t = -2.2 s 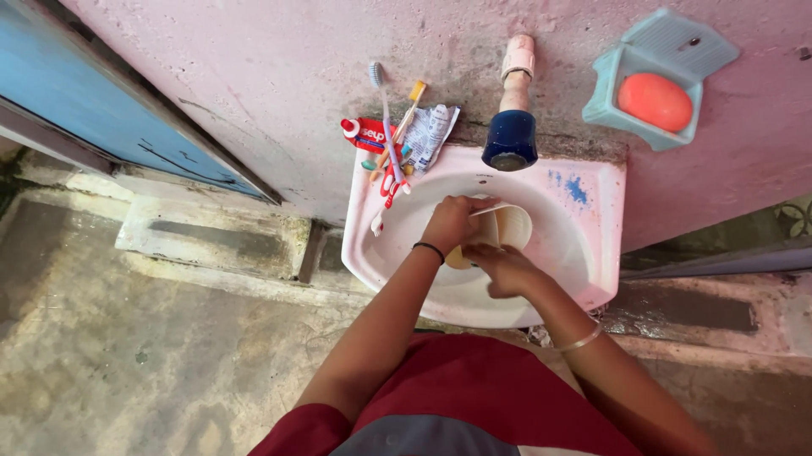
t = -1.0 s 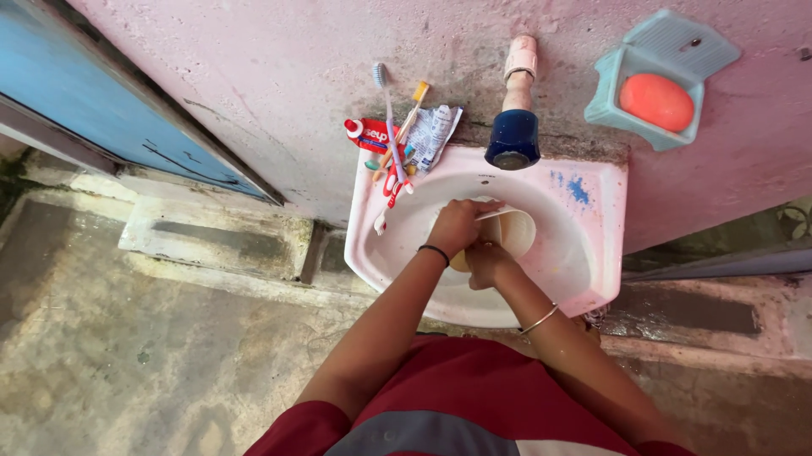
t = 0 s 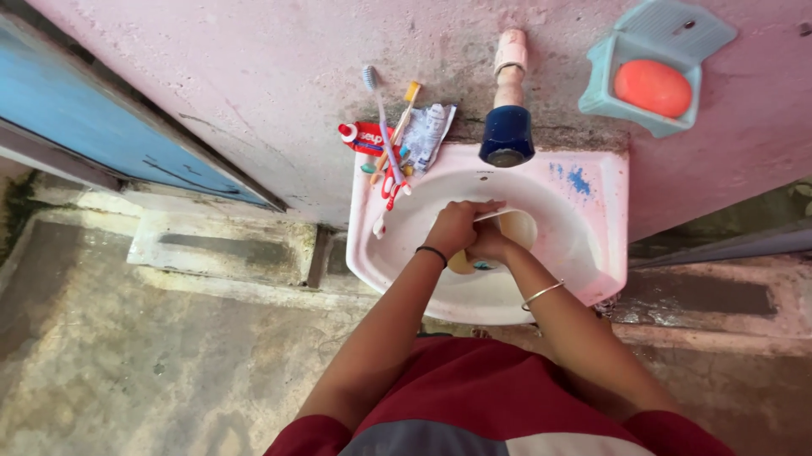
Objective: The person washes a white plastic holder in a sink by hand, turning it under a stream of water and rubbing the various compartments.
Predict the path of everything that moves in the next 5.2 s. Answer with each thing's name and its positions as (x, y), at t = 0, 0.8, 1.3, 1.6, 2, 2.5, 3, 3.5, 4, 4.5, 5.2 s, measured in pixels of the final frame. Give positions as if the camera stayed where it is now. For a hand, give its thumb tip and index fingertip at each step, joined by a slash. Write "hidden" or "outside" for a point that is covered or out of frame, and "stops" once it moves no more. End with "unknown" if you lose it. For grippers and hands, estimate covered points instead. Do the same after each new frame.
left hand: (469, 226)/(502, 201) (484, 230)/(499, 199) (473, 223)/(497, 195) (463, 220)/(497, 196) (474, 226)/(492, 195) (467, 218)/(494, 196) (472, 228)/(495, 197) (467, 230)/(496, 198) (471, 230)/(496, 198) (459, 222)/(488, 195) (472, 221)/(463, 194)
right hand: (468, 253)/(464, 237) (472, 256)/(462, 242) (475, 252)/(464, 242) (470, 249)/(461, 229) (468, 254)/(461, 243) (469, 246)/(460, 219) (468, 249)/(461, 241) (467, 247)/(459, 227) (472, 251)/(464, 241) (457, 226)/(454, 206) (479, 253)/(468, 223)

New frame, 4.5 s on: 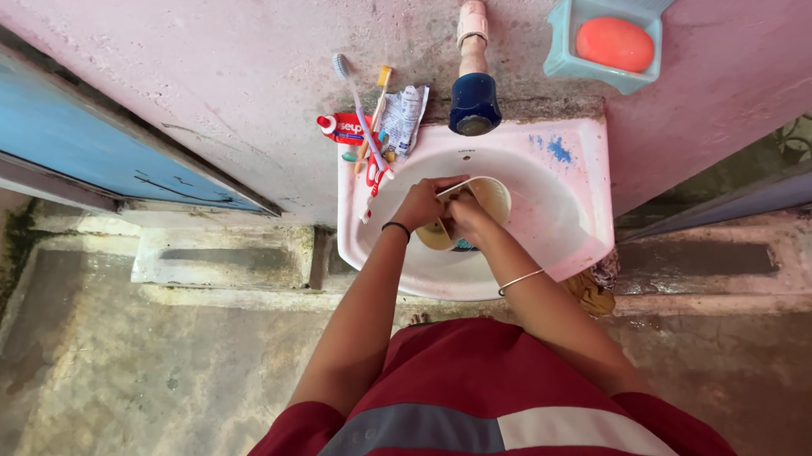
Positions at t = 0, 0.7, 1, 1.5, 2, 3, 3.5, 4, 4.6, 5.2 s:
white plastic toothbrush holder: (466, 210) (480, 201) (464, 199) (483, 205) (475, 198) (468, 208) stops
left hand: (442, 206)/(469, 176) (455, 204)/(445, 178) (445, 217)/(428, 191) (446, 231)/(448, 221) (441, 223)/(443, 210) (426, 222)/(421, 190) (425, 219)/(422, 190) stops
right hand: (441, 210)/(438, 191) (466, 235)/(453, 206) (463, 255)/(449, 217) (460, 234)/(457, 215) (471, 261)/(464, 212) (455, 248)/(452, 218) (455, 244)/(451, 218) (457, 229)/(460, 222) (473, 244)/(457, 237) (471, 255)/(462, 246)

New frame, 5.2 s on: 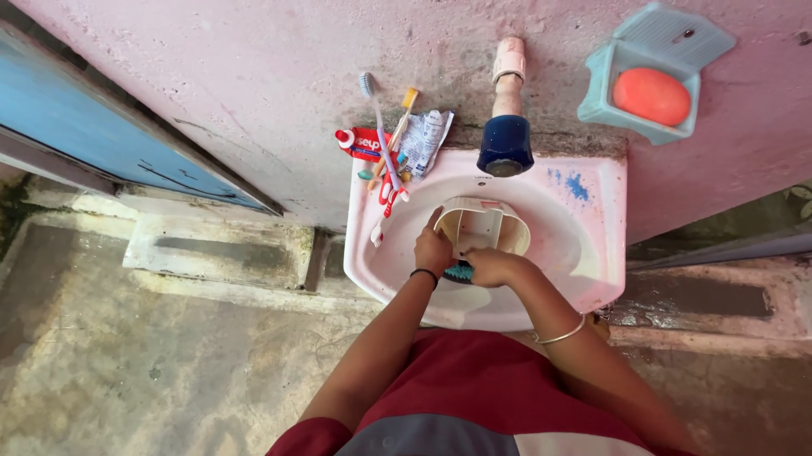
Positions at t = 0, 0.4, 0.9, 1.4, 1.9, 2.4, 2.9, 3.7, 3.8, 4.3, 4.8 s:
right hand: (480, 274)/(471, 264) (475, 280)/(466, 245) (485, 281)/(474, 243) (474, 280)/(474, 247) (451, 265)/(471, 235) (463, 262)/(465, 236) (464, 260)/(464, 235) (469, 235)/(462, 209) (457, 243)/(462, 209) (453, 253)/(455, 256) (460, 240)/(470, 213)

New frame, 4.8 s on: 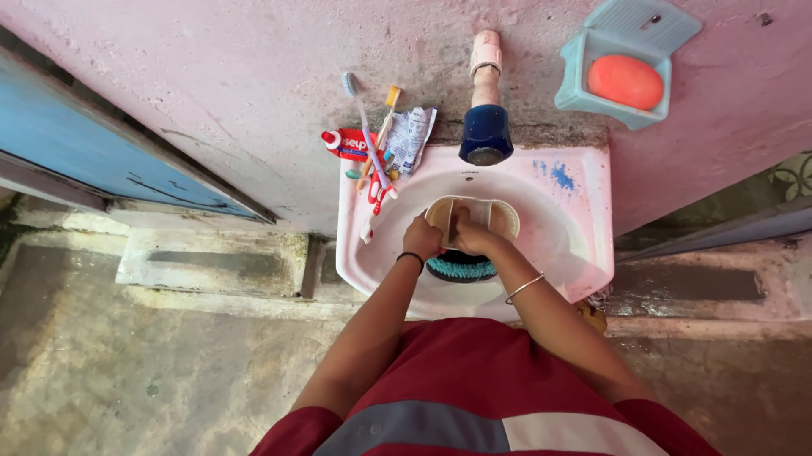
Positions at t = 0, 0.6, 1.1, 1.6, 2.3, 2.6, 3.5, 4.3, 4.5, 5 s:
right hand: (450, 235)/(458, 209) (450, 212)/(445, 227) (453, 228)/(443, 220) (453, 224)/(445, 221) (464, 226)/(474, 210) (463, 228)/(471, 212) (458, 239)/(456, 224) (470, 235)/(473, 236) (469, 247)/(473, 244) (473, 246)/(467, 236)

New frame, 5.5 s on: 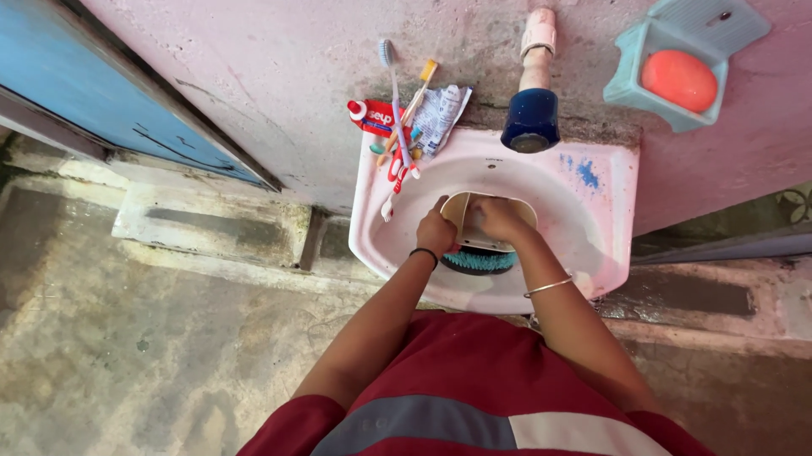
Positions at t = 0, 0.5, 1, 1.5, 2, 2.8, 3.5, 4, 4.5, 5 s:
white plastic toothbrush holder: (487, 222) (485, 223) (488, 206) (518, 197) (516, 227) (488, 218) (480, 227) (486, 236) stops
left hand: (444, 224)/(449, 197) (441, 221)/(443, 194) (443, 216)/(440, 180) (519, 249)/(541, 179) (511, 240)/(559, 206) (474, 256)/(458, 199) (473, 260)/(449, 204) (472, 264)/(457, 213) stops
right hand: (480, 217)/(471, 206) (469, 241)/(465, 235) (556, 202)/(542, 197) (580, 206)/(555, 194) (487, 215)/(484, 192) (525, 187)/(515, 199) (504, 214)/(490, 206) (481, 221)/(477, 213) (485, 233)/(480, 215) (485, 238)/(489, 222)

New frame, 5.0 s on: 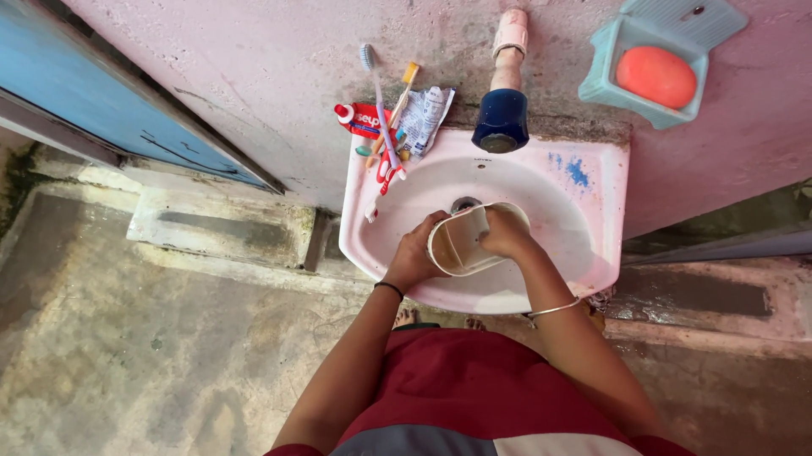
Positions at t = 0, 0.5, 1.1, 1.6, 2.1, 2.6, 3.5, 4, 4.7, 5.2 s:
white plastic toothbrush holder: (477, 238) (474, 239) (474, 229) (479, 239) (480, 241) (479, 236) (487, 244) (474, 220) (479, 208) (479, 203)
left hand: (459, 269)/(447, 218) (459, 268)/(446, 217) (463, 263)/(447, 212) (460, 263)/(449, 214) (461, 265)/(452, 217) (462, 267)/(451, 214) (463, 267)/(460, 222) (469, 256)/(443, 199) (428, 215)/(436, 202) (437, 199)/(465, 202)
right hand: (481, 240)/(486, 223) (472, 237)/(473, 214) (515, 212)/(502, 202) (481, 229)/(479, 218) (480, 233)/(480, 217) (482, 214)/(489, 215) (496, 231)/(497, 227) (488, 210)/(500, 213) (535, 165)/(532, 201) (468, 253)/(475, 228)

